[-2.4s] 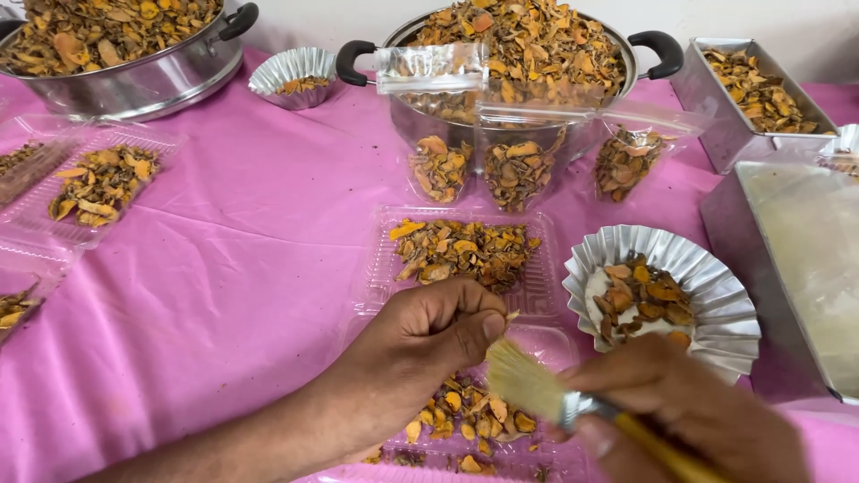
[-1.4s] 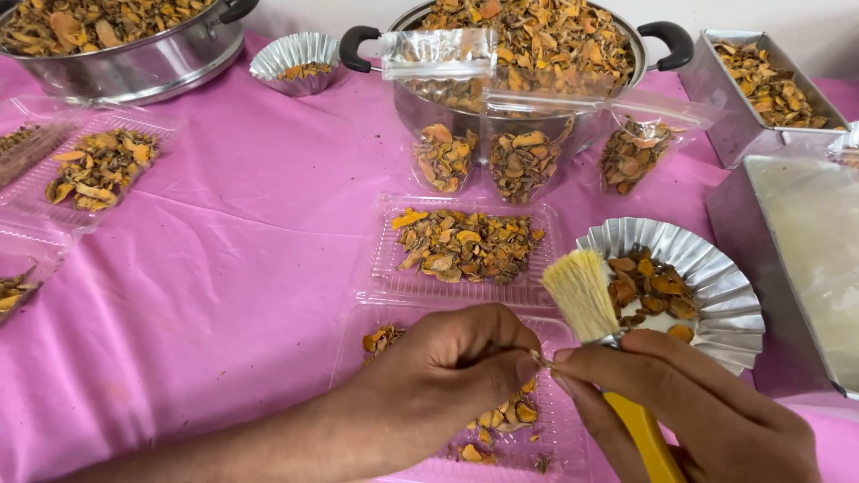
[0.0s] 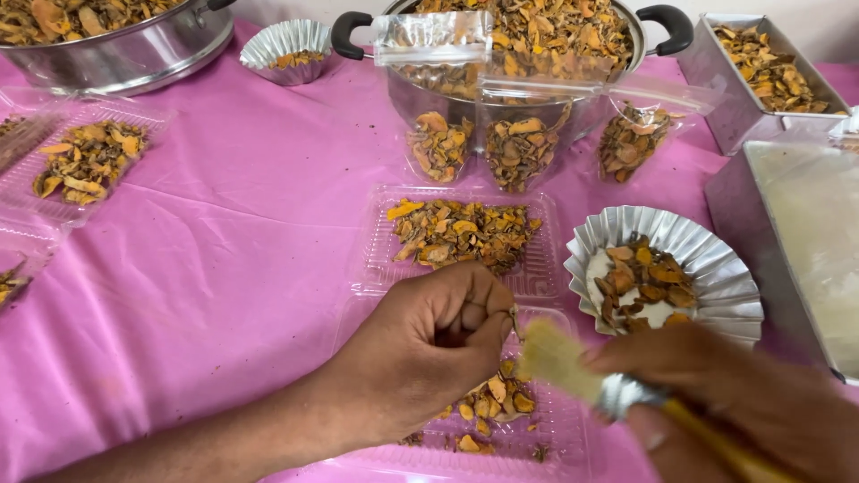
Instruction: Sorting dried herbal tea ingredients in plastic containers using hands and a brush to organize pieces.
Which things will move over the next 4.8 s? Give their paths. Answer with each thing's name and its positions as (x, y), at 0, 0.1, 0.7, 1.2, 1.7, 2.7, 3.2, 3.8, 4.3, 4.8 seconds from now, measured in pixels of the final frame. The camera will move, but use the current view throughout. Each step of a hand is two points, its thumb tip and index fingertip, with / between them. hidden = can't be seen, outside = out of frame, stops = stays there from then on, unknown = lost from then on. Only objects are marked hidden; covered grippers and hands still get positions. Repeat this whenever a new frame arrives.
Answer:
yellow-handled paintbrush: (638, 400) (664, 371) (637, 370) (684, 351) (571, 411) (697, 284) (613, 372) (622, 365) (642, 398) (673, 390)
thin dried herb sliver: (514, 321) (519, 324) (555, 354) (545, 381) hidden hidden hidden hidden hidden hidden
small brownish dried herb slice: hidden hidden hidden hidden hidden hidden (538, 370) (540, 357) (511, 325) (526, 337)
left hand: (503, 327)/(490, 343) (507, 329)/(494, 343) (541, 363)/(550, 372) (508, 365)/(496, 385) (506, 393)/(491, 396) (491, 368)/(475, 390) (543, 378)/(523, 387) (521, 364)/(514, 380) (506, 344)/(483, 349) (501, 358)/(492, 363)
right hand: (621, 388)/(598, 333) (668, 384)/(639, 314) (568, 357)/(569, 375) (625, 317)/(592, 307) (581, 442)/(567, 403) (637, 285)/(636, 251) (559, 393)/(549, 358) (565, 362)/(554, 363) (621, 433)/(585, 380) (685, 295)/(667, 306)

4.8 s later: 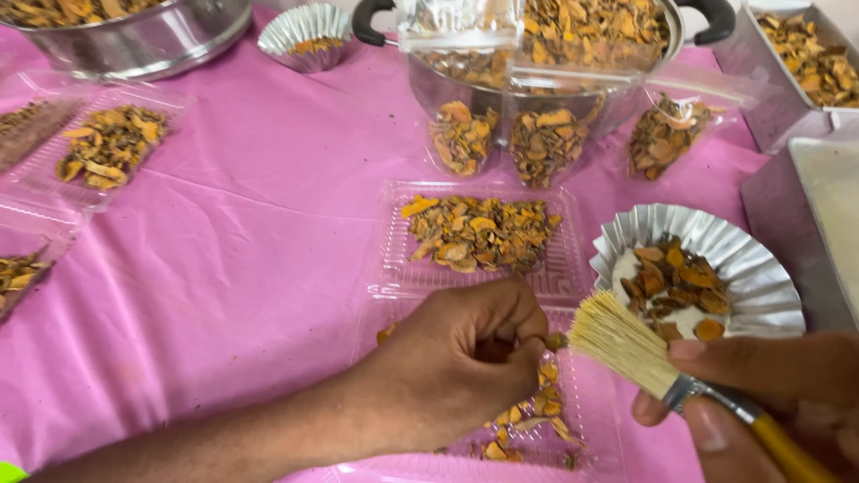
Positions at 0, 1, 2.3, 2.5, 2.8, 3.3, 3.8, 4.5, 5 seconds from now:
yellow-handled paintbrush: (705, 400) (676, 357) (770, 319) (682, 371) (657, 384) (664, 391) (665, 403) (621, 412) (634, 379)
small orange dried herb slice: hidden hidden hidden hidden (555, 362) (570, 366) (562, 363) (523, 320) (559, 361)
left hand: (526, 361)/(519, 366) (555, 356)/(522, 381) (549, 386)/(559, 372) (538, 381)/(553, 386) (539, 367)/(537, 378) (557, 372)/(548, 391) (546, 372)/(534, 388) (518, 334)/(513, 351) (554, 365)/(546, 383)
right hand: (721, 302)/(700, 312) (645, 372)/(661, 302) (687, 268)/(656, 240) (617, 339)/(591, 320) (598, 386)/(566, 362) (588, 378)/(587, 386) (573, 379)/(567, 388) (605, 430)/(588, 400) (569, 378)/(575, 353)

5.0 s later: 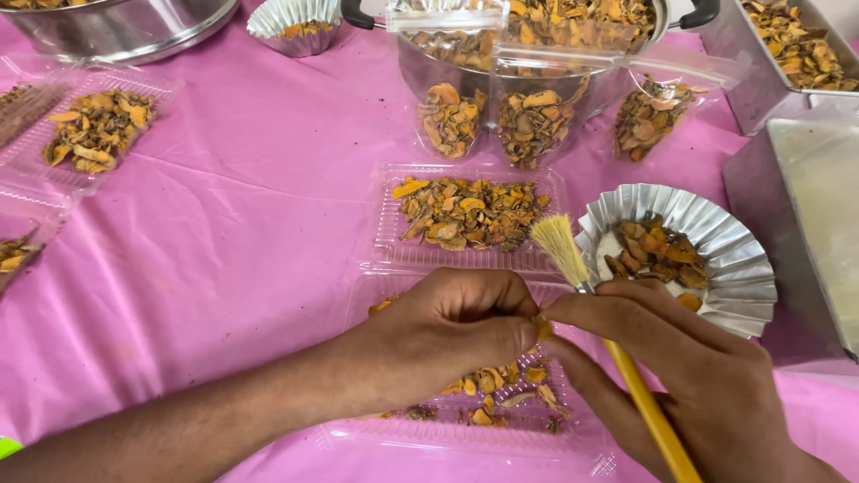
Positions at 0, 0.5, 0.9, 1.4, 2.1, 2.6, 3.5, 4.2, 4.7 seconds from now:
yellow-handled paintbrush: (612, 342) (623, 341) (644, 367) (652, 324) (796, 240) (669, 309) (612, 348) (600, 354) (600, 348)
small orange dried herb slice: (542, 327) (550, 327) (522, 281) (550, 321) hidden hidden hidden hidden hidden
left hand: (538, 332)/(530, 349) (541, 334)/(518, 347) (517, 281)/(496, 310) (543, 324)/(532, 343) (418, 257)/(387, 281) (358, 330)/(385, 343) (487, 374)/(465, 366) (512, 352)/(485, 368) (527, 345)/(557, 353)
right hand: (551, 343)/(557, 319) (575, 344)/(555, 317) (621, 366)/(591, 336) (589, 325)/(570, 304) (743, 223)/(733, 216) (620, 287)/(616, 304) (575, 363)/(559, 319) (580, 362)/(551, 344) (566, 373)/(562, 360)

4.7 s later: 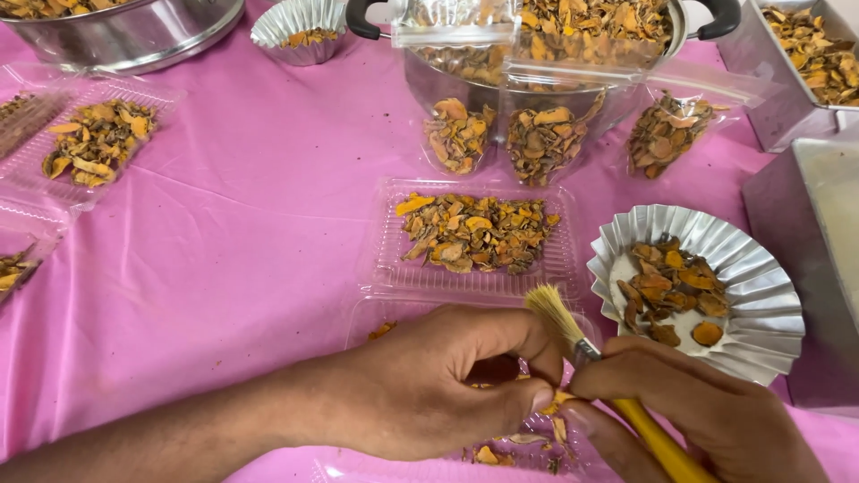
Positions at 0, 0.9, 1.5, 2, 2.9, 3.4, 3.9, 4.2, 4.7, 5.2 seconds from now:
yellow-handled paintbrush: (613, 389) (633, 406) (648, 388) (608, 367) (668, 388) (674, 403) (744, 325) (821, 277) (732, 343) (642, 390)
pale orange dried herb slice: (560, 398) (559, 380) (524, 318) (546, 363) (545, 323) (536, 314) (656, 298) (678, 281) stops
left hand: (535, 390)/(567, 398) (536, 415)/(525, 399) (510, 332)/(493, 335) (521, 381)/(537, 377) (535, 334)/(498, 353) (534, 319)/(519, 350) (523, 357)/(513, 376) (478, 385)/(495, 395) (504, 414)/(483, 416) (503, 421)/(496, 424)
right hand: (576, 415)/(572, 401) (578, 404)/(557, 375) (640, 373)/(636, 420) (565, 365)/(571, 348) (701, 477)/(671, 364) (618, 334)/(617, 336) (677, 316)/(689, 296) (762, 265)/(764, 249) (682, 333)/(675, 324) (615, 385)/(575, 356)

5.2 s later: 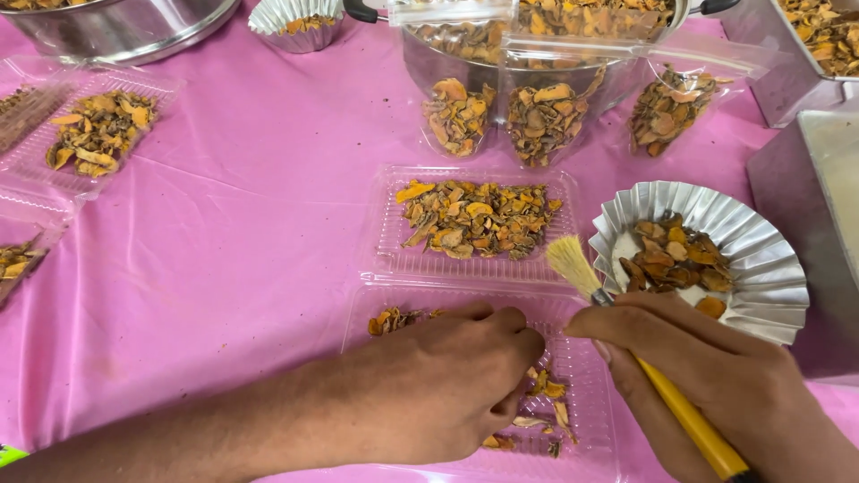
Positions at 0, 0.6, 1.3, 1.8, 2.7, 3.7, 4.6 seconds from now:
yellow-handled paintbrush: (642, 360) (665, 356) (636, 358) (644, 408) (641, 363) (700, 378) hidden
oblong orange dried herb slice: hidden (578, 347) (558, 344) (544, 309) (570, 345) (558, 308) hidden
left hand: (505, 395)/(498, 398) (546, 334)/(534, 347) (540, 349)/(553, 351) (546, 314)/(547, 339) (561, 345)/(523, 379) (545, 313)/(535, 341) (462, 352)/(444, 356)
right hand: (616, 356)/(575, 328) (611, 347)/(606, 349) (615, 356)/(588, 352) (655, 416)/(611, 346) (581, 365)/(593, 331) (653, 388)/(610, 368) unknown

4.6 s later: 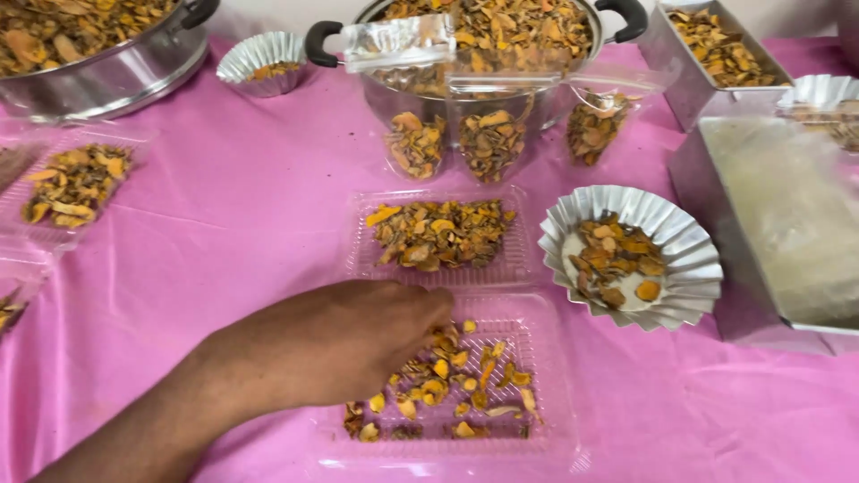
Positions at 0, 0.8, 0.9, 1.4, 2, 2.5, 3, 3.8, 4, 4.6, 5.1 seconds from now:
yellow-handled paintbrush: hidden hidden hidden hidden (672, 338) (601, 320) (589, 314) (664, 367) (598, 387) (587, 340) (601, 309)
small brown dried herb slice: hidden hidden hidden hidden hidden (517, 324) (520, 326) (496, 314) (492, 307) (521, 333) (513, 300)
left hand: (432, 344)/(417, 351) (445, 347)/(425, 360) (433, 355)/(428, 362) (422, 359)/(434, 369) (472, 349)/(473, 350) (490, 320)/(496, 323) (474, 344)/(490, 342) (476, 308)/(482, 323) (486, 307)/(471, 324) (504, 357)/(514, 338) (497, 327)/(478, 327)

